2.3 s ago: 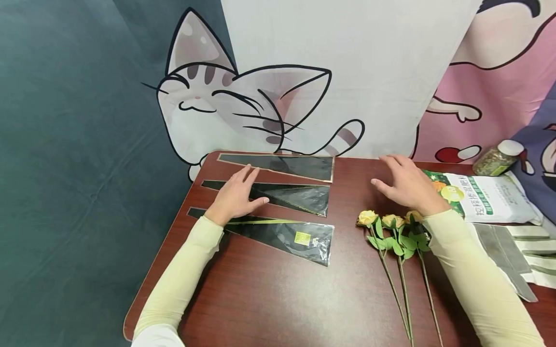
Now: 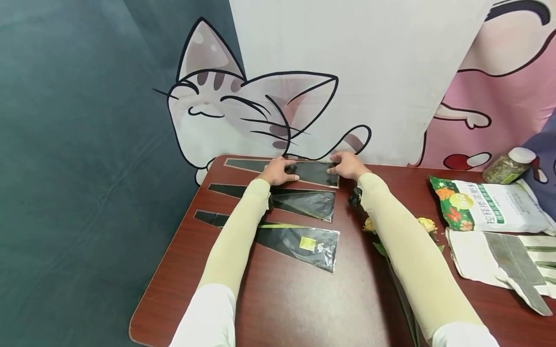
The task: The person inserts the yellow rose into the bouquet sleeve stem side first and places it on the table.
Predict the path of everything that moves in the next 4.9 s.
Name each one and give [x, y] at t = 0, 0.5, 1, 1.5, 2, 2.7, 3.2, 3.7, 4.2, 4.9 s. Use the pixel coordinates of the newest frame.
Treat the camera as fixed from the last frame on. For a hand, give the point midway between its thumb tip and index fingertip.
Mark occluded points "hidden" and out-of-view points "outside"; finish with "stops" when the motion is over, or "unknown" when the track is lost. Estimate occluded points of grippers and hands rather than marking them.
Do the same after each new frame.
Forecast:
black bouquet sleeve with pale border: [294, 171] [294, 173] [294, 172] [292, 173] [277, 171] [286, 172] stops
left hand: [297, 168] [297, 173] [297, 173] [297, 173] [313, 168] [328, 167] [329, 169] [328, 165] stops

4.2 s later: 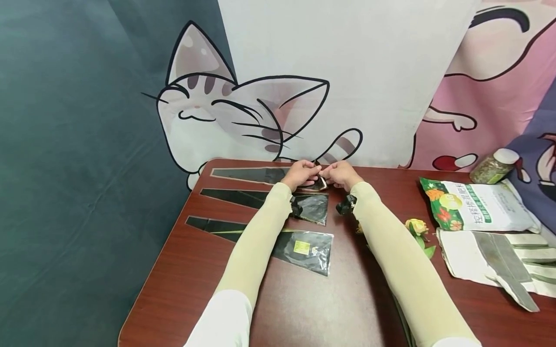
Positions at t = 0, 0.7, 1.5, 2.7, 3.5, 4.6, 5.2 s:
yellow rose: [367, 246] [367, 246] [367, 246] [367, 246] [367, 246] [371, 261] [371, 246]
right hand: [321, 175] [325, 175] [330, 172] [369, 196] [388, 250] [382, 284] [382, 268]

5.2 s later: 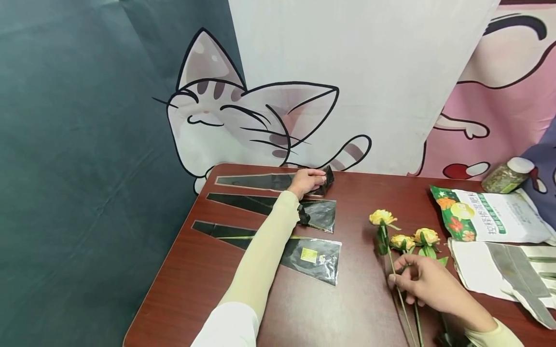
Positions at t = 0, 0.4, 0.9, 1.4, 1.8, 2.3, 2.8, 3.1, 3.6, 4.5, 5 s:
yellow rose: [390, 257] [391, 239] [389, 218] [391, 192] [395, 175] [390, 158] [382, 156] [378, 160] [370, 168] [357, 172] [352, 174]
right hand: [392, 277] [391, 255] [386, 229] [387, 202] [387, 182] [380, 162] [375, 158] [371, 162] [365, 167] [356, 170] [355, 172]

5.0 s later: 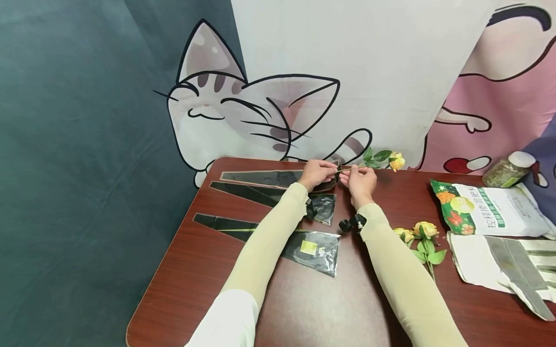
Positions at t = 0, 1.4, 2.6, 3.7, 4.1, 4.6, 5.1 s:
yellow rose: [353, 169] [344, 168] [340, 169] [333, 171] [332, 167] stops
right hand: [356, 166] [356, 164] [357, 164] [346, 166] [351, 162] [373, 158] [370, 159]

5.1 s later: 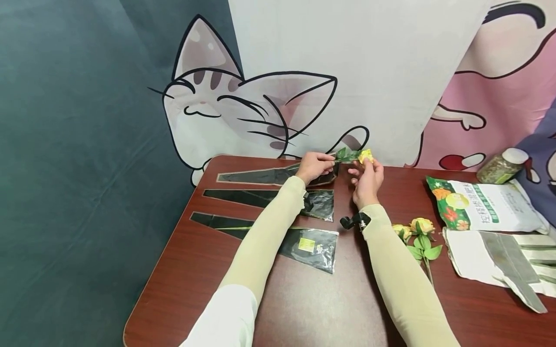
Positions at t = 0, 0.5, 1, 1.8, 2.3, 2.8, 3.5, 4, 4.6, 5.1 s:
yellow rose: [331, 163] [329, 165] [329, 164] [333, 167] [334, 166] [337, 163] [335, 169] [335, 168] [298, 168] [297, 169]
right hand: [368, 156] [358, 160] [356, 160] [349, 167] [343, 163] [348, 159] [340, 168] [341, 166] [337, 168] [335, 171]

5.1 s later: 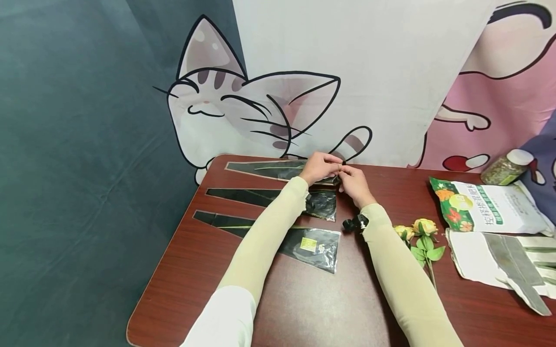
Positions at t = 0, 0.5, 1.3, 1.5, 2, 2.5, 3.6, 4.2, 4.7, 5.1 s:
yellow rose: [300, 169] [301, 168] [313, 171] [313, 171] [312, 171] [313, 170] [305, 169] stops
black bouquet sleeve with thin gold edge: [270, 198] [270, 198] [270, 198] [270, 198] [270, 198] [270, 198] [291, 204] stops
left hand: [342, 164] [342, 164] [318, 161] [314, 161] [309, 163] [311, 162] [310, 200] stops
right hand: [338, 171] [343, 168] [343, 163] [342, 164] [344, 161] [354, 162] [330, 194] [333, 193] [331, 203] [329, 203]

